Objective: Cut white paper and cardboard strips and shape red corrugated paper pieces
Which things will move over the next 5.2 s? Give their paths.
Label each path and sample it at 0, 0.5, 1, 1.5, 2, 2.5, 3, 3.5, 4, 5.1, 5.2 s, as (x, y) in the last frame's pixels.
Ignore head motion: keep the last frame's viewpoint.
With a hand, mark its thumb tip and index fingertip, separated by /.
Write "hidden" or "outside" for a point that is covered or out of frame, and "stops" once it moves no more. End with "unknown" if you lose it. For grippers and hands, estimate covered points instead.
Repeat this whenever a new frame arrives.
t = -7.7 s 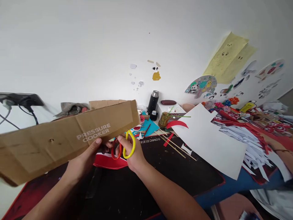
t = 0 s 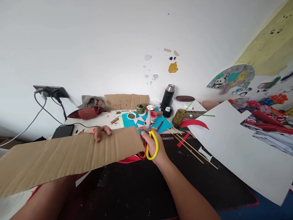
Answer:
brown cardboard strip printed PRESSURE COOKER: (73, 156) (77, 158) (89, 132) (76, 123) (74, 124) (82, 126) (84, 127) (86, 126) (89, 126) stops
scissors with red and yellow handles: (150, 136) (148, 137) (153, 133) (145, 138) (140, 141) (142, 140) (142, 141) (140, 144) (143, 142) stops
right hand: (140, 130)/(139, 130) (141, 129)/(138, 133) (145, 127)/(144, 128) (140, 130)/(135, 132) (138, 135)/(128, 135) (137, 133)/(131, 139) (136, 134)/(134, 141) (133, 136)/(131, 143) (135, 134)/(135, 142) stops

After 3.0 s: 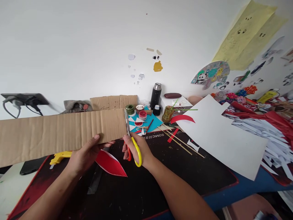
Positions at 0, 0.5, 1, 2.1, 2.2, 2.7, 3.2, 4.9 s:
brown cardboard strip printed PRESSURE COOKER: (64, 134) (66, 133) (70, 133) (71, 132) (71, 132) (72, 133) (72, 133) (76, 132)
right hand: (124, 135)/(124, 142) (121, 137)/(121, 145) (124, 135)/(125, 144) (122, 137)/(124, 143) (122, 137)/(123, 143) (123, 135)/(125, 142) (124, 133)/(127, 143) (128, 131)/(131, 142)

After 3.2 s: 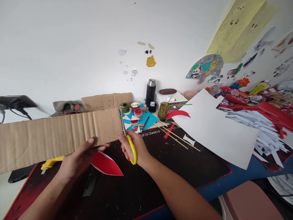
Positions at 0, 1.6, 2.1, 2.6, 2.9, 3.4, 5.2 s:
brown cardboard strip printed PRESSURE COOKER: (61, 136) (65, 135) (38, 124) (33, 122) (41, 117) (60, 120) (69, 123)
scissors with red and yellow handles: (127, 140) (130, 139) (126, 140) (123, 142) (124, 143) (122, 148) (122, 148)
left hand: (97, 139)/(100, 138) (95, 140)/(96, 143) (77, 134)/(73, 137) (77, 134)/(75, 137) (57, 127)/(52, 133) (56, 128)/(62, 129) (59, 129)/(67, 130)
right hand: (117, 133)/(122, 142) (122, 130)/(126, 141) (123, 132)/(114, 140) (115, 138)/(111, 142) (114, 137)/(113, 143) (109, 145)/(113, 151) (106, 149)/(116, 152)

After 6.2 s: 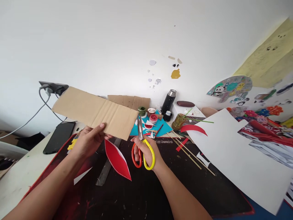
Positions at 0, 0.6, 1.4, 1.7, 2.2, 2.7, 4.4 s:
brown cardboard strip printed PRESSURE COOKER: (96, 113) (96, 114) (118, 178) (106, 158) (114, 158) (121, 163) (116, 157)
scissors with red and yellow handles: (142, 145) (148, 143) (149, 141) (146, 141) (139, 147) stops
left hand: (108, 126)/(106, 127) (115, 141)/(114, 140) (110, 158)/(116, 148) (104, 125)/(104, 121) (110, 127)/(111, 122) (118, 130)/(116, 126) (109, 125)/(108, 121)
right hand: (135, 137)/(133, 141) (140, 136)/(142, 142) (140, 136)/(141, 142) (142, 133)/(136, 139) (130, 143)/(132, 148) (132, 141)/(139, 149) (133, 141)/(132, 150)

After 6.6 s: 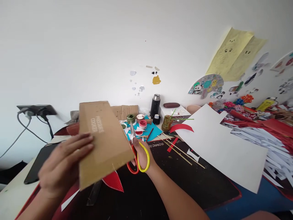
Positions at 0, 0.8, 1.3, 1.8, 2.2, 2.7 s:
brown cardboard strip printed PRESSURE COOKER: (103, 141) (110, 143) (80, 134) (80, 135) (83, 134) (86, 136)
scissors with red and yellow handles: (136, 148) (134, 151) (126, 155) (125, 158) stops
left hand: (84, 151)/(90, 144) (109, 150)/(111, 145) (82, 138)/(79, 134) (79, 136)/(79, 135) (85, 139)/(84, 137) (88, 139)/(87, 137)
right hand: (135, 136)/(127, 147) (124, 148)/(124, 150) (117, 153)/(117, 152) (113, 160)/(116, 157) (112, 165)/(119, 162) (112, 162)/(123, 164)

